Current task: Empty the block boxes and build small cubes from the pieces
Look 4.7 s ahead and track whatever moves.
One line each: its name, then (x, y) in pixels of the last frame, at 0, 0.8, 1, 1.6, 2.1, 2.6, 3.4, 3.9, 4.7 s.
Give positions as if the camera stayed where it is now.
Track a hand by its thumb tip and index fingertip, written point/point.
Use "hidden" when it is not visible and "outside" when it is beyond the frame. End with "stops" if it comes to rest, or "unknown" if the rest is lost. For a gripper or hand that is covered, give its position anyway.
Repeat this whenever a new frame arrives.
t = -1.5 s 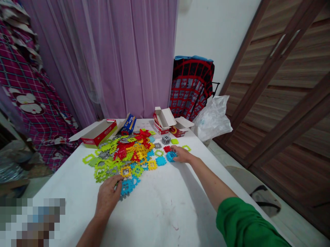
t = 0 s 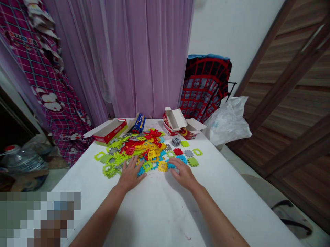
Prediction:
yellow square frame piece: (163, 166) (162, 168) (160, 172) (160, 174) (161, 176) (160, 171) (156, 177) (167, 182) (162, 171)
left hand: (144, 173)/(144, 161) (125, 176)/(127, 166) (126, 175)/(124, 166) (125, 175)/(125, 167) stops
right hand: (172, 170)/(166, 163) (162, 171)/(161, 166) (161, 176)/(158, 169) (163, 178)/(160, 177) (162, 178)/(160, 179) (162, 176)/(161, 175) (156, 183)/(157, 178) (175, 178)/(174, 183) (161, 175)/(165, 172)

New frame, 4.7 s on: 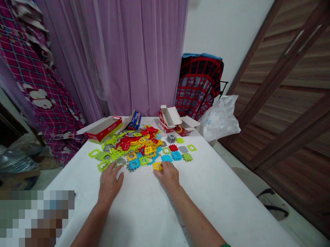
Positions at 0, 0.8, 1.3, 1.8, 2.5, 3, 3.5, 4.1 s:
yellow toothed square piece: hidden hidden (148, 150) (160, 146) (175, 174) (172, 172) (157, 165) (157, 165)
right hand: (156, 170)/(160, 168) (160, 164)/(157, 164) (149, 152)/(152, 147) (157, 150)/(156, 149) (177, 169)/(179, 169) (173, 178)/(174, 172) (163, 172)/(156, 161) (162, 170)/(154, 165)

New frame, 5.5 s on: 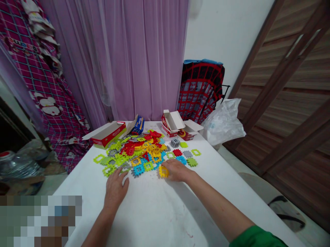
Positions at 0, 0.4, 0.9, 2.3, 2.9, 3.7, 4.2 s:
yellow square frame piece: (163, 173) (161, 178) (161, 178) (195, 162) (202, 164) hidden hidden
yellow toothed square piece: (163, 171) (161, 176) (161, 176) (195, 161) (202, 163) hidden hidden
right hand: (168, 177)/(162, 167) (166, 182)/(160, 174) (166, 182)/(160, 174) (198, 167)/(192, 157) (206, 168)/(199, 160) (190, 164)/(193, 157) (190, 164)/(193, 159)

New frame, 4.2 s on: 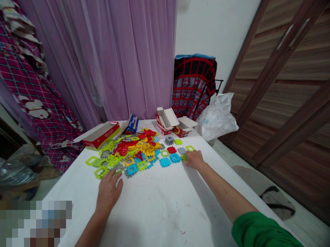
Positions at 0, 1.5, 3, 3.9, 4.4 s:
yellow square frame piece: hidden (198, 162) (196, 160) (185, 159) (186, 160)
yellow toothed square piece: hidden (198, 161) (196, 158) (185, 158) (187, 159)
green toothed square piece: (185, 157) (185, 138) (186, 141) stops
right hand: (184, 162)/(187, 156) (185, 141)/(189, 138) (193, 161)/(200, 156) (185, 162)/(190, 154) (185, 161)/(190, 154)

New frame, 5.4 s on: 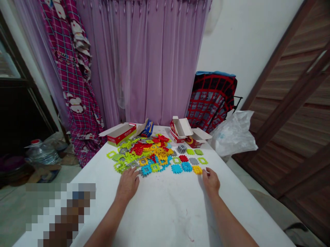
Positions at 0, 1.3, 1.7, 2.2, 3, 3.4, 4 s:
blue square window piece: (146, 170) (146, 170) (146, 170) (146, 170) (146, 170) (146, 170) (156, 174)
left hand: (136, 177)/(139, 173) (136, 181)/(137, 176) (135, 184)/(137, 178) (136, 186)/(138, 179) (145, 176)/(143, 168) (145, 173)/(143, 167) (152, 169)/(153, 170)
right hand: (204, 170)/(204, 169) (208, 174)/(206, 170) (201, 176)/(199, 174) (196, 179)/(192, 177) (193, 180)/(189, 179) (192, 180)/(188, 179) (171, 179)/(167, 174)

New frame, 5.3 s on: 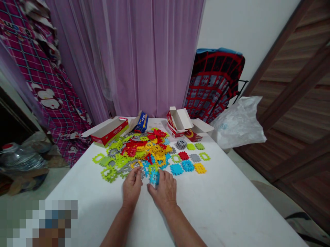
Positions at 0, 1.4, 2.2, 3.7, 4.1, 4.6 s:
blue square window piece: (154, 178) (188, 164) stops
blue toothed square piece: hidden hidden hidden (169, 166) (161, 166) (158, 177)
right hand: (151, 183)/(158, 172) (189, 169)/(189, 153) (189, 171)/(185, 155) (168, 170)/(165, 163) (163, 166)/(162, 164) (162, 172)/(162, 176)

